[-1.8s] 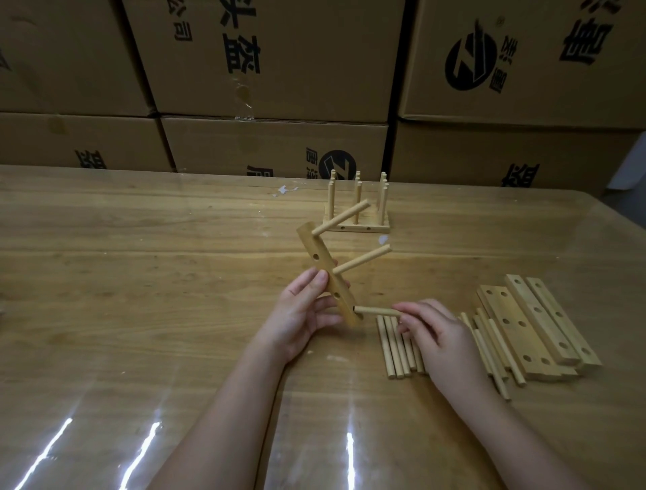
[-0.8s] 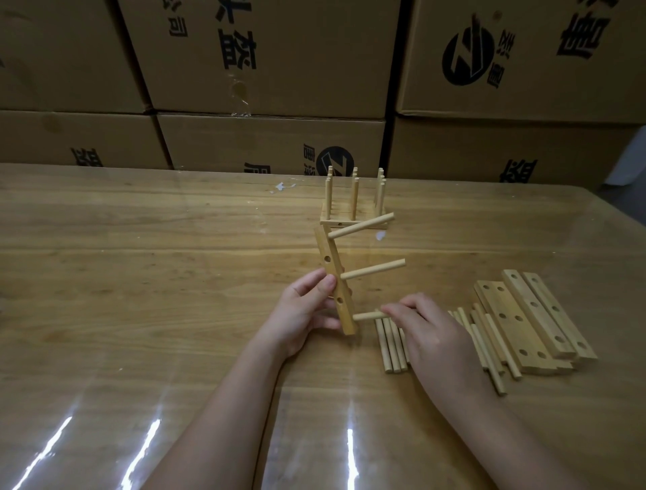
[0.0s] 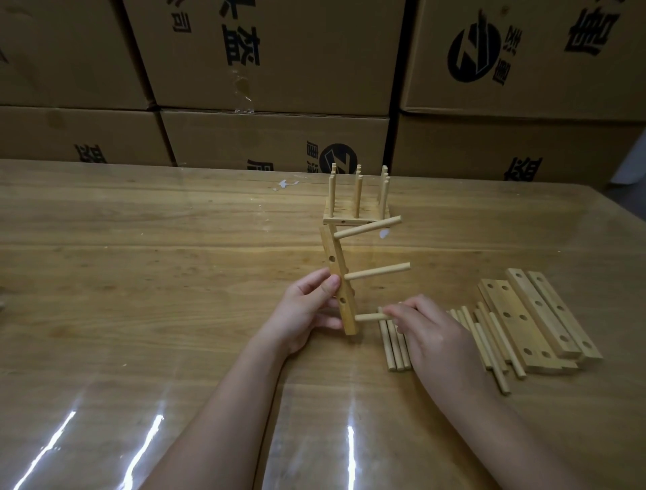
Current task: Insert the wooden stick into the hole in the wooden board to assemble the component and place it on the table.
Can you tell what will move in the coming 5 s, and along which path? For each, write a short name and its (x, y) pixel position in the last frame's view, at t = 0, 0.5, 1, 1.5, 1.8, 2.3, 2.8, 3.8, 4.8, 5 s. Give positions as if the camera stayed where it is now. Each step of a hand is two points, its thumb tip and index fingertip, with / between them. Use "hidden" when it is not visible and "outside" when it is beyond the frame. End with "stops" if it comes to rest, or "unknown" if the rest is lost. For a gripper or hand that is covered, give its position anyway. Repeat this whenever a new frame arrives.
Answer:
wooden board with two pegs fitted: (339, 280) (337, 275) (335, 273) (337, 274) (337, 274) (338, 275) (337, 276) (367, 288) (355, 278) (357, 265)
wooden stick: (387, 316) (389, 305) (386, 303) (387, 304) (387, 303) (388, 304) (387, 305) (421, 260) (391, 249) (391, 246)
left hand: (339, 281)/(349, 277) (337, 277)/(351, 272) (336, 274)/(350, 271) (337, 275)/(351, 271) (337, 275)/(351, 270) (339, 278)/(349, 271) (339, 278)/(349, 273) (335, 278)/(337, 273) (318, 278)/(314, 264) (324, 264)/(318, 251)
right hand: (400, 327)/(386, 314) (405, 308)/(403, 282) (420, 303)/(409, 290) (419, 303)/(407, 292) (422, 304)/(407, 292) (422, 304)/(407, 292) (419, 304)/(406, 293) (412, 304)/(410, 284) (418, 305)/(409, 291) (415, 307)/(407, 293)

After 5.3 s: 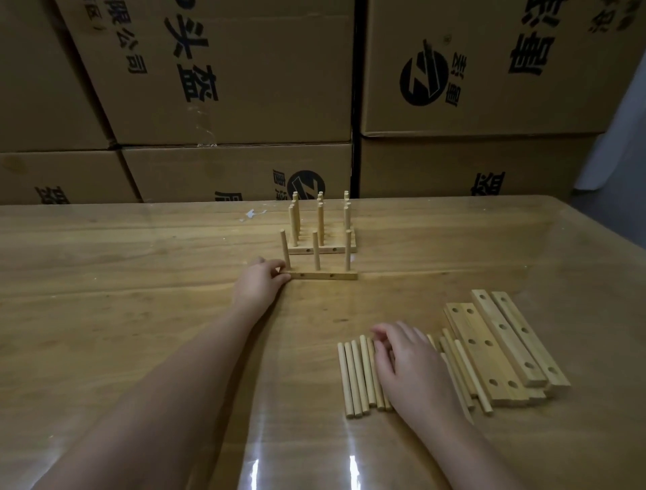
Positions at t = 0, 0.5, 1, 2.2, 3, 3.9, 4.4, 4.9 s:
wooden board with two pegs fitted: (318, 275) (320, 255) (322, 254) (317, 257) stops
wooden stick: (348, 250) (348, 231) stops
wooden board with holes: (508, 336) (508, 336) (508, 336) (508, 336) (504, 338) (418, 324) (314, 345) (333, 335)
left hand: (289, 273)/(283, 261) (296, 256)/(281, 247) (303, 255)/(286, 258) (338, 361)/(343, 341) (367, 409)/(352, 337) (321, 343)/(334, 337) (321, 346)/(325, 348) (287, 317)/(321, 326)
right hand: (377, 339)/(368, 322) (377, 341)/(368, 325) (376, 340)/(367, 322) (442, 329)/(476, 307) (475, 341)/(486, 317) (416, 315)/(423, 291) (329, 373)/(336, 337) (375, 343)/(369, 322)

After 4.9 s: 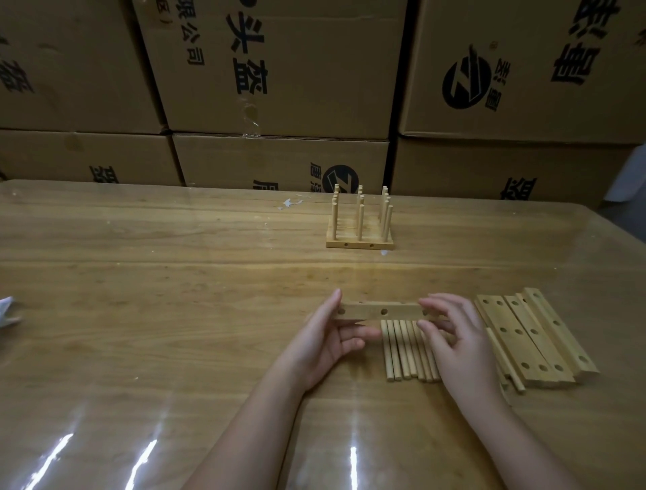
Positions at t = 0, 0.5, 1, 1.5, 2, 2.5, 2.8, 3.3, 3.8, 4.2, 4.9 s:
wooden board with holes: (384, 311) (350, 281) (327, 285) (348, 295) (345, 292) (327, 290) (359, 305) (364, 309) (363, 311) (362, 311) (374, 321)
wooden stick: (388, 351) (388, 351) (386, 349) (353, 349) (364, 357) (371, 344) (425, 297) (418, 300) (419, 305) (418, 305) (443, 320)
left hand: (344, 292)/(370, 304) (340, 299)/(351, 282) (325, 295)/(330, 282) (345, 302)/(350, 287) (347, 308)/(350, 288) (325, 303)/(333, 274) (355, 304)/(365, 289) (360, 306)/(373, 293) (364, 310)/(375, 293) (363, 310)/(375, 295) (368, 316)/(387, 308)
right hand: (419, 322)/(417, 301) (401, 326)/(426, 276) (376, 368)/(376, 313) (371, 368)/(364, 344) (362, 393)/(362, 378) (388, 336)/(378, 334) (449, 306)/(427, 305) (436, 312)/(422, 304) (431, 317)/(423, 309) (427, 316)/(421, 314) (416, 317)/(417, 305)

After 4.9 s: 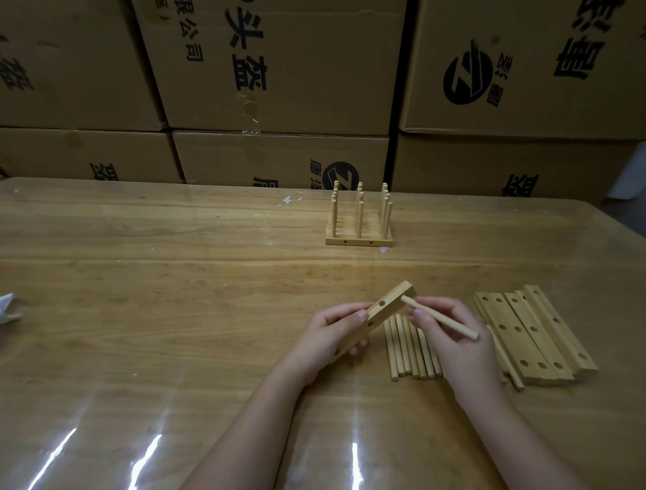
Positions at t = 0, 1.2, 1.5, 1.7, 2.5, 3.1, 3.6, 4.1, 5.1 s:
wooden board with holes: (371, 318) (375, 320) (365, 308) (363, 308) (360, 311) (327, 296) (334, 299) (344, 301) (356, 310)
wooden stick: (440, 317) (439, 315) (417, 297) (415, 298) (414, 304) (337, 236) (346, 240) (347, 244) (389, 258)
wooden stick: (391, 350) (391, 350) (391, 350) (391, 350) (391, 350) (391, 350) (398, 339) (397, 332) (394, 318)
left hand: (365, 313)/(384, 305) (379, 320)/(389, 305) (365, 308)/(373, 293) (364, 308)/(371, 293) (363, 313)/(370, 292) (322, 285)/(332, 278) (328, 289)/(337, 280) (338, 295)/(348, 287) (358, 312)/(368, 305)
right hand: (414, 314)/(414, 302) (411, 309)/(410, 294) (433, 308)/(427, 299) (433, 310)/(429, 301) (433, 314)/(421, 312) (377, 365)/(374, 315) (388, 341)/(387, 330) (362, 369)/(349, 352) (397, 324)/(391, 316)

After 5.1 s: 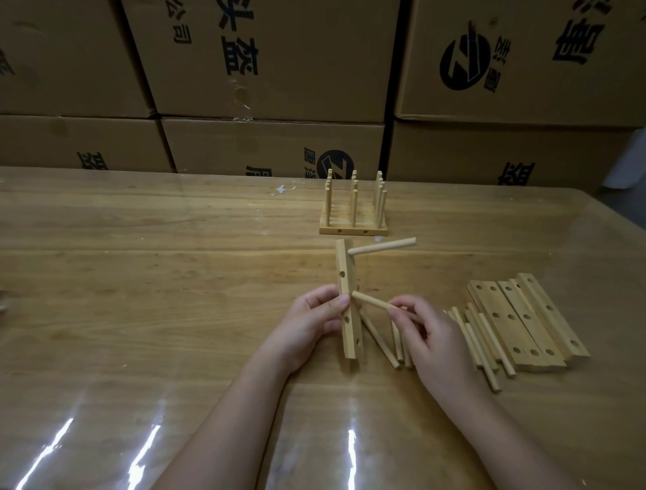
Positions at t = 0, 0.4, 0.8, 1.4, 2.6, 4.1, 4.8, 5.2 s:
wooden board with holes: (348, 299) (350, 304) (355, 312) (317, 279) (330, 282) (338, 293) (338, 291) (332, 284)
wooden stick: (383, 247) (394, 258) (397, 264) (315, 221) (352, 237) (378, 261) (381, 265) (370, 241)
wooden stick: (387, 306) (392, 304) (396, 311) (338, 249) (370, 277) (381, 295) (382, 300) (371, 283)
wooden stick: (380, 341) (380, 341) (380, 341) (375, 340) (385, 312) (382, 326) (379, 327) (371, 324)
left hand: (351, 301)/(361, 294) (357, 312)/(357, 301) (358, 321)/(357, 314) (319, 278)/(325, 275) (339, 292)/(343, 269) (348, 307)/(350, 286) (343, 307)/(350, 285) (337, 288)/(343, 277)
right hand: (390, 312)/(384, 304) (396, 308)/(391, 297) (390, 313)/(387, 304) (363, 342)/(365, 304) (399, 321)/(392, 308) (390, 334)/(386, 323) (385, 340)/(383, 326) (391, 314)/(388, 308)

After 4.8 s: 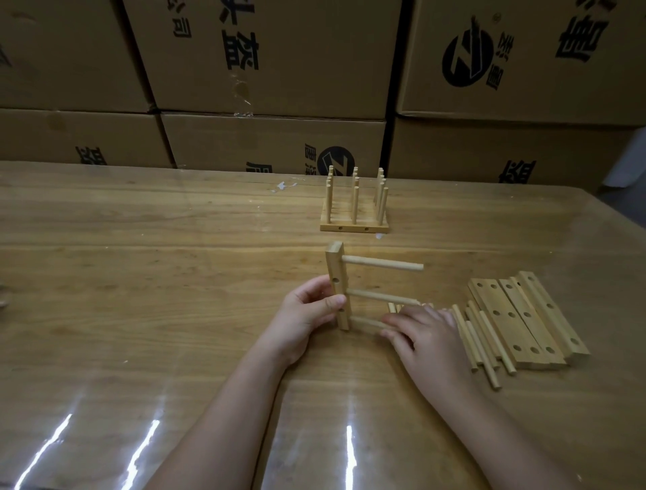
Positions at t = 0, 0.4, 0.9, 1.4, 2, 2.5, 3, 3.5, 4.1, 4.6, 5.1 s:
wooden board with holes: (339, 288) (333, 281) (320, 282) (319, 283) (318, 282) (317, 281) (316, 281) (319, 281) (332, 288) (341, 295) (345, 300)
wooden stick: (383, 263) (372, 238) (363, 246) (365, 250) (362, 248) (360, 245) (362, 248) (368, 244) (385, 258) (399, 272) (402, 276)
wooden stick: (384, 297) (372, 280) (359, 282) (357, 287) (356, 286) (354, 283) (354, 286) (359, 284) (371, 297) (381, 310) (386, 314)
wooden stick: (380, 324) (372, 321) (353, 322) (348, 326) (348, 326) (347, 327) (345, 329) (351, 329) (360, 343) (362, 355) (369, 358)
left hand: (345, 304)/(352, 282) (338, 285)/(344, 274) (322, 272)/(333, 277) (322, 271)/(330, 277) (320, 272)/(328, 278) (317, 272)/(326, 280) (317, 273)/(326, 278) (323, 271)/(336, 276) (338, 281)/(347, 277) (347, 287)/(359, 291) (350, 291)/(362, 292)
right hand: (386, 337)/(384, 323) (393, 311)/(389, 306) (384, 319)/(376, 322) (378, 331)/(373, 342) (372, 328)/(373, 348) (373, 328)/(372, 348) (368, 333)/(369, 350) (397, 305)/(383, 319) (395, 310)/(386, 301) (432, 290)/(430, 275) (434, 289)/(428, 283)

